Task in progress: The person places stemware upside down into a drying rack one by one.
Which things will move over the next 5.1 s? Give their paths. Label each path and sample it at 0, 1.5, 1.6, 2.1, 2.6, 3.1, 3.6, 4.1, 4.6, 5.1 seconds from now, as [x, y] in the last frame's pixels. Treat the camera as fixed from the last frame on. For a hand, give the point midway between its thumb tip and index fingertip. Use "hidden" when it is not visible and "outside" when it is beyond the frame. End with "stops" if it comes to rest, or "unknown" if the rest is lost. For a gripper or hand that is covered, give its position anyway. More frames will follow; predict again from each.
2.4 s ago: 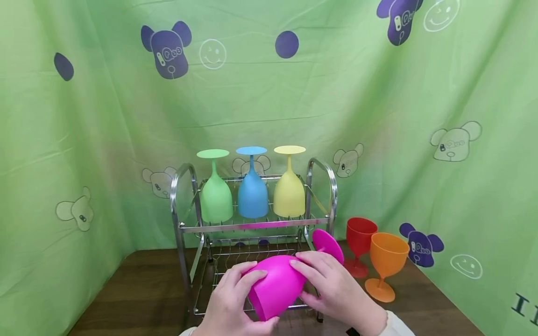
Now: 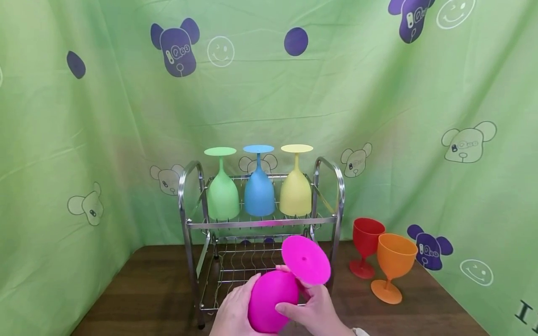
magenta plastic goblet: [282, 291] [273, 275] [273, 276] [262, 267] [246, 261] [243, 258] [235, 258] [229, 260] [228, 266] [230, 267]
left hand: [286, 301] [198, 255] [193, 249] [201, 245] [207, 247] [208, 248] stops
right hand: [292, 282] [285, 278] [284, 277] [277, 272] [263, 265] [256, 255] [248, 253] [243, 256] [242, 261] [248, 259]

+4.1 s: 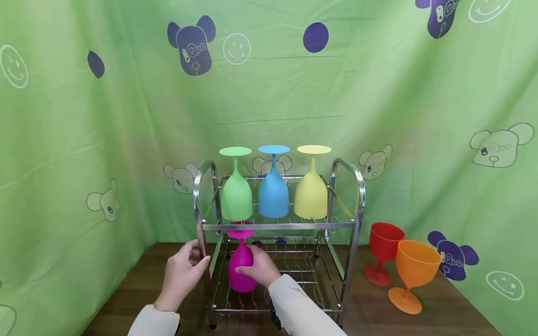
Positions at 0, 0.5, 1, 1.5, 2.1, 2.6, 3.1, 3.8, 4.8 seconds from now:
right hand: [255, 258] [254, 263] [260, 261] [281, 271] [340, 294] [398, 299] [445, 294] unknown

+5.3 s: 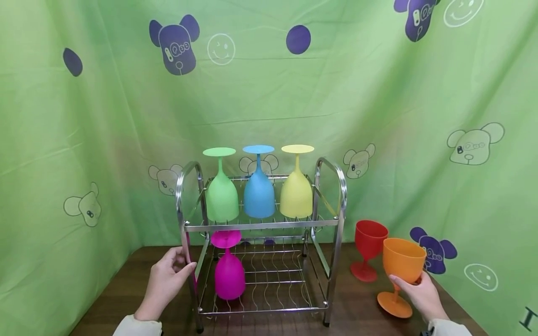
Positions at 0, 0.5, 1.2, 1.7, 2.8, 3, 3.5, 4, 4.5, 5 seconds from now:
orange plastic goblet: [402, 269] [394, 270] [372, 277] [346, 286] [299, 312] [298, 312] [297, 309] [288, 298] [292, 292] [298, 296]
left hand: [207, 258] [207, 258] [220, 251] [270, 270] [309, 313] [309, 315] [299, 310] [279, 300] [280, 297] [284, 298]
right hand: [415, 270] [408, 275] [390, 285] [365, 290] [321, 311] [318, 311] [319, 309] [322, 317] [328, 299] [328, 296]

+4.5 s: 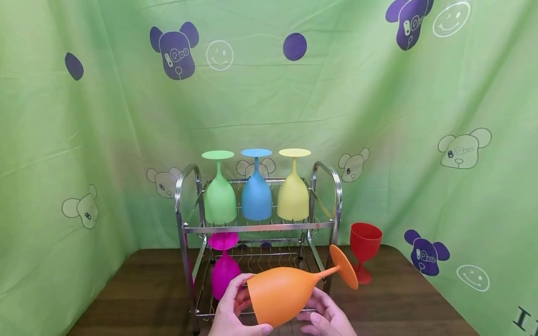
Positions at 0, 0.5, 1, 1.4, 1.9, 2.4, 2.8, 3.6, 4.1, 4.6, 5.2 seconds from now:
orange plastic goblet: [289, 291] [295, 294] [296, 295] [300, 294] [300, 291] [291, 279] [287, 274] [273, 273] [268, 270] [267, 269] [262, 268]
left hand: [278, 297] [281, 298] [282, 301] [287, 303] [264, 285] [209, 252] [197, 244] [202, 249] stops

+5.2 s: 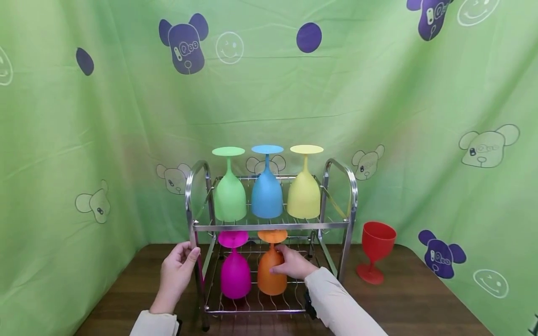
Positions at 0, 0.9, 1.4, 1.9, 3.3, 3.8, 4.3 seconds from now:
right hand: [287, 260] [304, 267] [359, 289] [405, 260] unknown

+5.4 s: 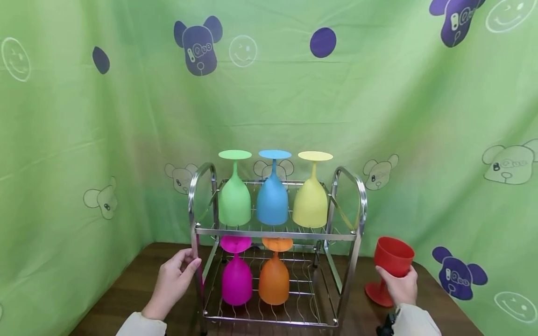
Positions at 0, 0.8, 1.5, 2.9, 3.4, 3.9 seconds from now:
red plastic goblet: [391, 264] [407, 267] [395, 302] [300, 324] [297, 310] [294, 304]
left hand: [213, 259] [213, 259] [210, 263] [309, 323] [292, 315] [280, 306]
right hand: [408, 264] [419, 268] [414, 308] [321, 327] [328, 322] [352, 334]

